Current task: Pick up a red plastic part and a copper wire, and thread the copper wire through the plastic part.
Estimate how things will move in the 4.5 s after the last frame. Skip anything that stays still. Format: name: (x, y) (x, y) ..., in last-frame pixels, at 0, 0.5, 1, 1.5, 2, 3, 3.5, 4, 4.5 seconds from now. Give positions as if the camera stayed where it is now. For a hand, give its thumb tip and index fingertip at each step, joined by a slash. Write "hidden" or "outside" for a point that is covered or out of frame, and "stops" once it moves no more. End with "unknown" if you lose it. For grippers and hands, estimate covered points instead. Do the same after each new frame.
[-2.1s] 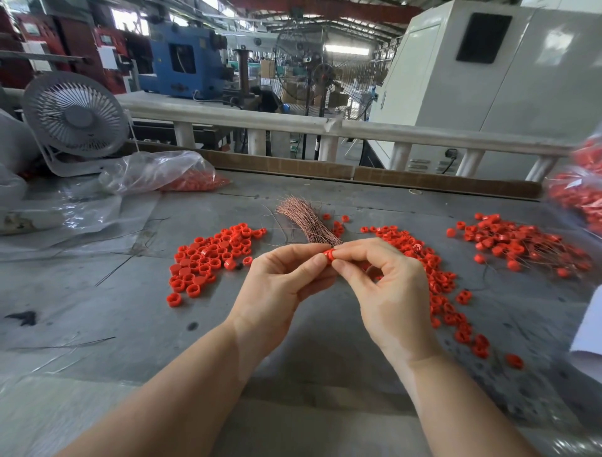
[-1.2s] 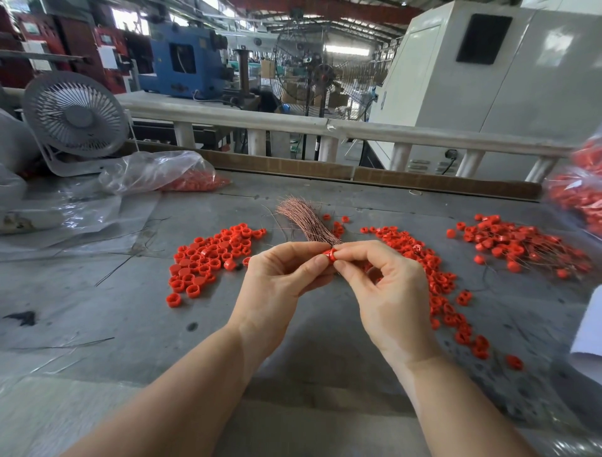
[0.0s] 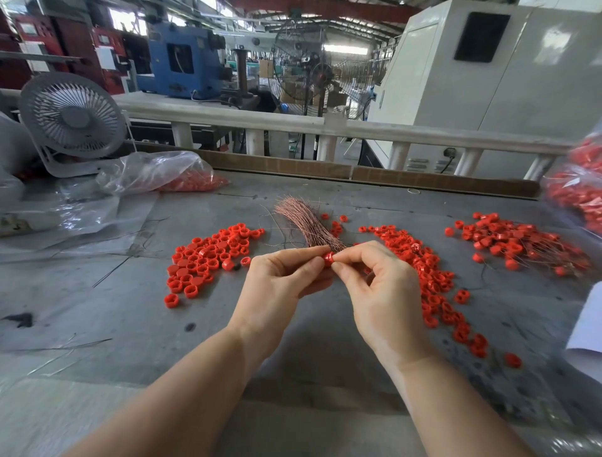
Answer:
red plastic cap: (329, 257) (329, 256) (328, 257) (326, 256) (328, 255) (330, 259) (335, 261) (336, 268) (329, 265)
left hand: (322, 261)/(335, 248) (327, 263)/(336, 249) (324, 263)/(332, 251) (326, 262)/(335, 251) (327, 261)/(334, 248) (330, 265)/(336, 257) (322, 259)/(344, 264) (326, 265)/(343, 269) (332, 262)/(324, 270)
right hand: (333, 260)/(328, 260) (333, 259)/(329, 259) (331, 261)/(328, 261) (330, 261)/(327, 260) (331, 261)/(326, 259) (329, 266)/(329, 260) (334, 264)/(335, 263) (333, 272)/(343, 278) (323, 272)/(329, 276)

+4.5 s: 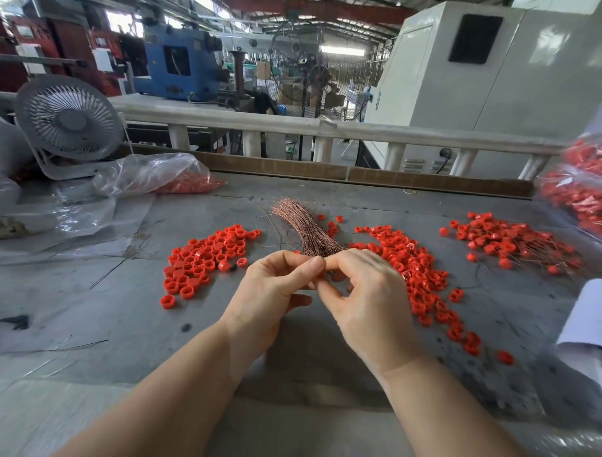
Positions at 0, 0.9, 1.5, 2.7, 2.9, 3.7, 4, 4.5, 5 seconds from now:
red plastic cap: (324, 265) (312, 261) (313, 263) (316, 258) (316, 258) (312, 258) (313, 260) (324, 255) (307, 253)
left hand: (326, 262)/(319, 270) (313, 265)/(324, 253) (313, 267)/(322, 256) (314, 263)/(322, 255) (312, 255)/(331, 247) (306, 245)/(321, 259) (309, 246)/(317, 264) (320, 259)/(329, 253) (303, 245)/(311, 247)
right hand: (318, 272)/(324, 275) (325, 263)/(330, 247) (330, 266)/(328, 250) (337, 261)/(327, 253) (339, 260)/(328, 252) (326, 260)/(316, 249) (314, 263)/(313, 253) (323, 256)/(321, 258) (321, 258)/(319, 250)

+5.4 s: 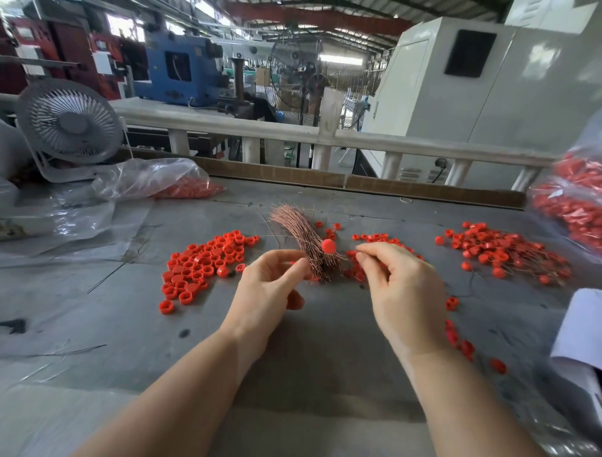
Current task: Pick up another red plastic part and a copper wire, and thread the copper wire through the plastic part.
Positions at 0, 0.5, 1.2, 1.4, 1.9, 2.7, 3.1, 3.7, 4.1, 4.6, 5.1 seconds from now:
red plastic cap: (328, 246) (447, 247) (453, 271) (456, 278) stops
thin copper wire: (348, 251) (464, 250) hidden hidden hidden hidden hidden hidden hidden hidden hidden
thin copper wire: hidden hidden hidden hidden hidden hidden hidden hidden (314, 294) (321, 274) (322, 274)
left hand: (305, 260)/(309, 255) (305, 272)/(309, 269) (282, 270)/(284, 259) (274, 276)/(275, 251) (258, 270)/(250, 240) (281, 276)/(279, 261) (290, 280)/(290, 271) (291, 283)/(294, 274) (311, 290)/(321, 273) (313, 275)/(324, 267) (314, 289)/(323, 269)
right hand: (361, 252)/(358, 247) (481, 252)/(473, 252) (389, 248)/(380, 249) (350, 261)/(342, 256) (347, 281)/(340, 278) (348, 282)/(340, 277) (338, 290)/(327, 277) (329, 292)/(314, 276) (317, 296)/(314, 296) (328, 284)/(310, 256) (336, 271)/(323, 278)

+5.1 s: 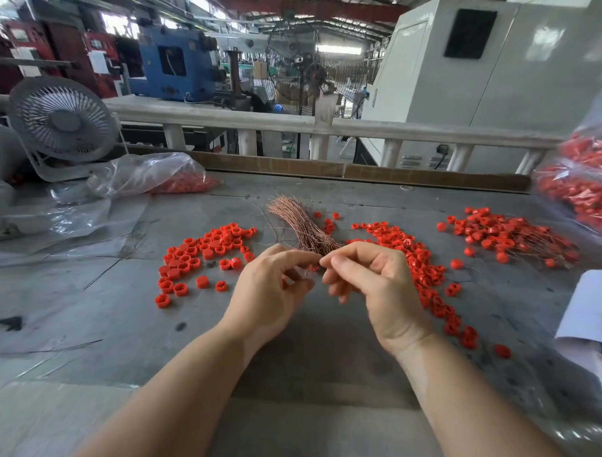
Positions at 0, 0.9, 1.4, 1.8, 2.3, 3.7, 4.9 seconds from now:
red plastic cap: hidden (280, 287) (280, 287) hidden hidden (281, 286) (314, 258)
thin copper wire: (319, 263) (312, 263) (326, 252) (315, 267) (317, 270) (325, 267) (326, 258)
left hand: (312, 279)/(320, 258) (300, 247)/(306, 244) (288, 248)/(292, 247) (304, 265)/(309, 263) (308, 265)/(316, 266) (280, 268)/(281, 262) (315, 269)/(317, 253)
right hand: (333, 259)/(320, 267) (317, 267)/(312, 270) (351, 254)/(344, 253) (327, 271)/(317, 261) (326, 273)/(317, 268) (334, 265)/(328, 267) (335, 256)/(328, 255)

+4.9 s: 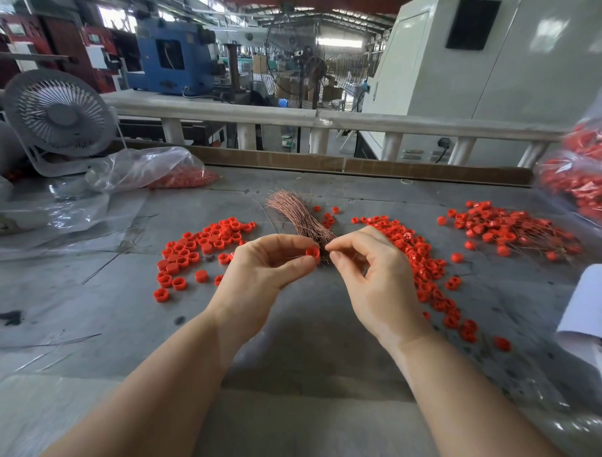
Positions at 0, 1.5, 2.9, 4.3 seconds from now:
left hand: (313, 263)/(315, 247) (314, 265)/(317, 244) (307, 247)/(321, 245) (308, 262)/(322, 245)
right hand: (333, 250)/(326, 249) (328, 254)/(321, 252) (326, 260)/(319, 258) (330, 257)/(326, 256)

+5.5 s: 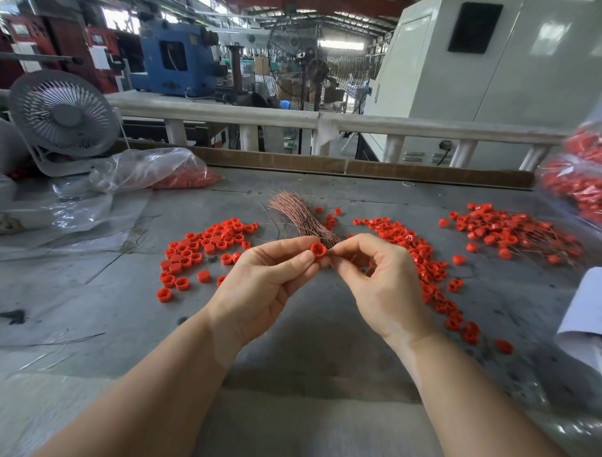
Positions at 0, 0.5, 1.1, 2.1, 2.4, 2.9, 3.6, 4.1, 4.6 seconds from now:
right hand: (328, 256)/(324, 255) (334, 252)/(328, 251) (335, 253)/(328, 251) (337, 253)/(330, 252) (334, 252)/(327, 253) (334, 254)/(327, 251) (331, 257)/(321, 253) (331, 260)/(325, 256) (406, 259)/(387, 251)

